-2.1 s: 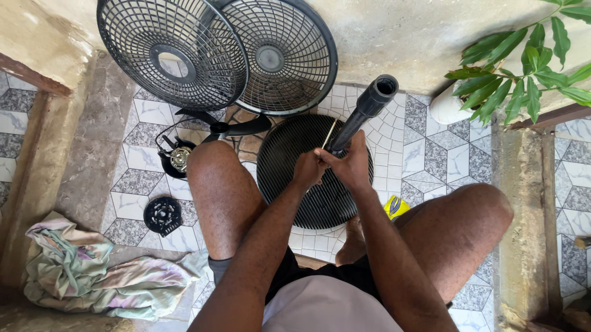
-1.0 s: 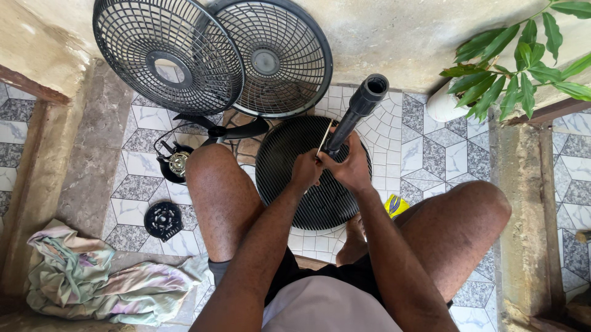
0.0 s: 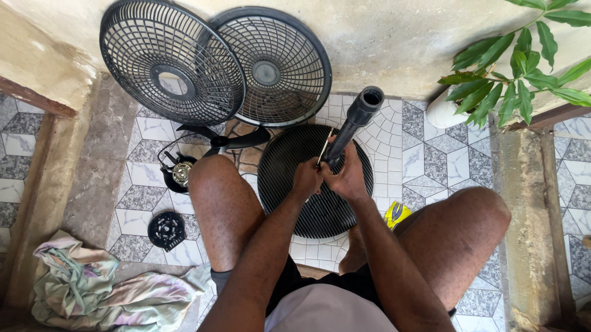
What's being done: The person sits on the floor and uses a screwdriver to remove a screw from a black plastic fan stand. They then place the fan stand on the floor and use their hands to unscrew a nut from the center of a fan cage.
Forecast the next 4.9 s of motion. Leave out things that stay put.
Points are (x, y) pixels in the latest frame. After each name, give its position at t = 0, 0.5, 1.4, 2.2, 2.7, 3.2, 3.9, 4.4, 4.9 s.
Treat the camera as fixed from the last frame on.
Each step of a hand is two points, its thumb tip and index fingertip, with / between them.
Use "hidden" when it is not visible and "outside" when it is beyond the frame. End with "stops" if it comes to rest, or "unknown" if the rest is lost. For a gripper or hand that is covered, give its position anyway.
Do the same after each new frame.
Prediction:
right hand: (322, 167)/(332, 141) (324, 166)/(333, 144) (324, 164)/(336, 150) (322, 159)/(340, 142) (322, 159)/(339, 142) (323, 158)/(338, 144) (321, 162)/(335, 145) (324, 161)/(339, 142) (327, 147)/(338, 122)

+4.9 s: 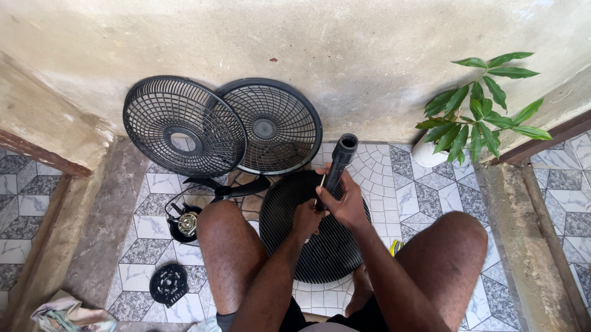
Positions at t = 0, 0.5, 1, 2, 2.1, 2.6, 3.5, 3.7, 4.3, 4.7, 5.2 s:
right hand: (318, 189)/(326, 166) (321, 158)/(326, 176) (319, 160)/(326, 179) (313, 177)/(316, 189) (311, 179)/(315, 186) (316, 167)/(312, 177) (310, 185)/(313, 184) (307, 191)/(309, 185) (312, 181)/(314, 186) (311, 186)/(313, 191) (309, 204)/(314, 194)

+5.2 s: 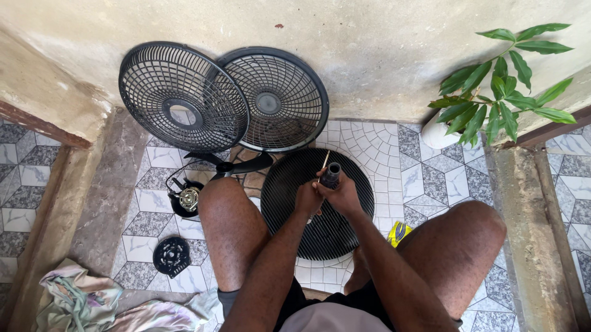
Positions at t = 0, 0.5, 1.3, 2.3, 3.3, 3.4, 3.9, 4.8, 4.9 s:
black fan stand with round base: (318, 203) (317, 202) (324, 200) (329, 201) (359, 166) (361, 164) (377, 140) (378, 147) (380, 149)
screwdriver with patterned handle: (320, 175) (319, 172) (325, 172) (284, 184) (285, 192) (285, 196) (293, 222) (312, 169) (319, 157)
left hand: (324, 188)/(325, 190) (325, 187)/(325, 186) (336, 192)/(330, 187) (299, 176)/(295, 170) (293, 181)/(296, 183) (293, 184)/(297, 186) (309, 207)/(304, 212) (332, 164)/(323, 179) (343, 150)/(331, 153)
right hand: (314, 185)/(320, 175) (316, 193)/(324, 176) (351, 180)/(344, 174) (378, 187)/(393, 199) (396, 158)/(412, 166) (395, 157)/(412, 167) (390, 150)/(409, 162) (364, 164)/(380, 167) (364, 167)/(380, 171)

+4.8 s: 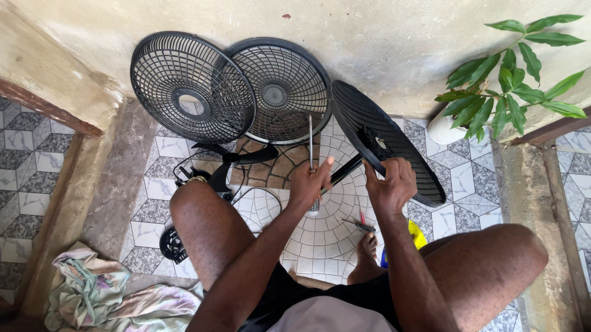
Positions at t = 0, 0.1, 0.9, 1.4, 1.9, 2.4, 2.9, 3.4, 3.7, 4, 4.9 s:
black fan stand with round base: (380, 145) (382, 147) (363, 163) (345, 155) (335, 154) (334, 159) (329, 158) (327, 161) (329, 161) (330, 159) (334, 154)
screwdriver with patterned handle: (312, 166) (319, 154) (286, 167) (254, 171) (233, 161) (225, 162) (221, 155) (218, 159) (217, 158) (220, 158) (211, 179)
left hand: (333, 162)/(324, 176) (343, 148)/(331, 150) (305, 166)/(294, 169) (263, 165)/(259, 164) (247, 160)/(244, 164) (249, 154)/(236, 165) (245, 154)/(229, 161) (241, 158)/(228, 166) (240, 157)/(227, 166) (243, 153)/(228, 164) (211, 174)/(217, 172)
right hand: (365, 162)/(382, 166) (365, 166)/(382, 171) (320, 205)/(325, 202) (282, 211)/(288, 199) (328, 194)/(338, 168) (317, 201)/(332, 176) (320, 192)/(346, 144) (311, 183)/(339, 134) (313, 183)/(341, 137) (312, 181)/(343, 135) (315, 176)/(348, 135)

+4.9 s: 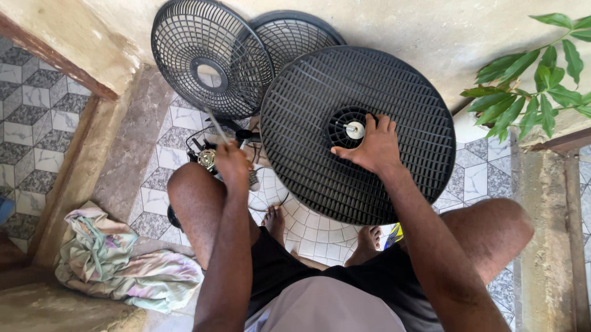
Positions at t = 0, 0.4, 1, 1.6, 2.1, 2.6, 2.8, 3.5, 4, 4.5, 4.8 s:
screwdriver with patterned handle: (230, 148) (303, 203) (321, 220) hidden hidden hidden hidden hidden hidden hidden hidden
left hand: (231, 142)/(237, 141) (295, 180)/(300, 183) (317, 205)/(317, 212) (310, 172)/(314, 176) (253, 154)/(258, 153) (332, 138)/(331, 108) (338, 158)/(344, 112) (339, 160)/(339, 115) (337, 159)/(337, 109) (334, 154)/(339, 113) (332, 154)/(337, 115)
right hand: (335, 154)/(373, 116) (336, 153)/(376, 119) (340, 151)/(380, 117) (335, 155)/(376, 119) (336, 155)/(375, 119) (333, 157)/(374, 118) (337, 157)/(373, 117) (360, 123)/(380, 114) (337, 122)/(375, 111) stops

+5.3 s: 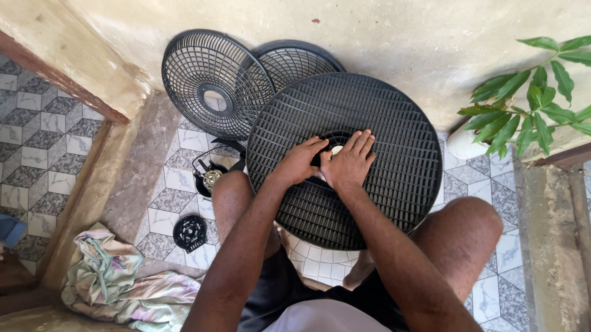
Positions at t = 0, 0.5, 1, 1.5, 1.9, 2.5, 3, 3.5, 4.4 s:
left hand: (322, 176)/(326, 141) (325, 181)/(330, 144) (325, 180)/(335, 150) (322, 180)/(333, 152) (325, 181)/(334, 152) (328, 182)/(339, 155) stops
right hand: (330, 150)/(362, 131) (326, 154)/(360, 135) (327, 156)/(353, 149) (327, 162)/(346, 156) (331, 165)/(354, 147) (335, 162)/(341, 153) (335, 159)/(346, 154) (338, 164)/(340, 158) (344, 164)/(344, 156)

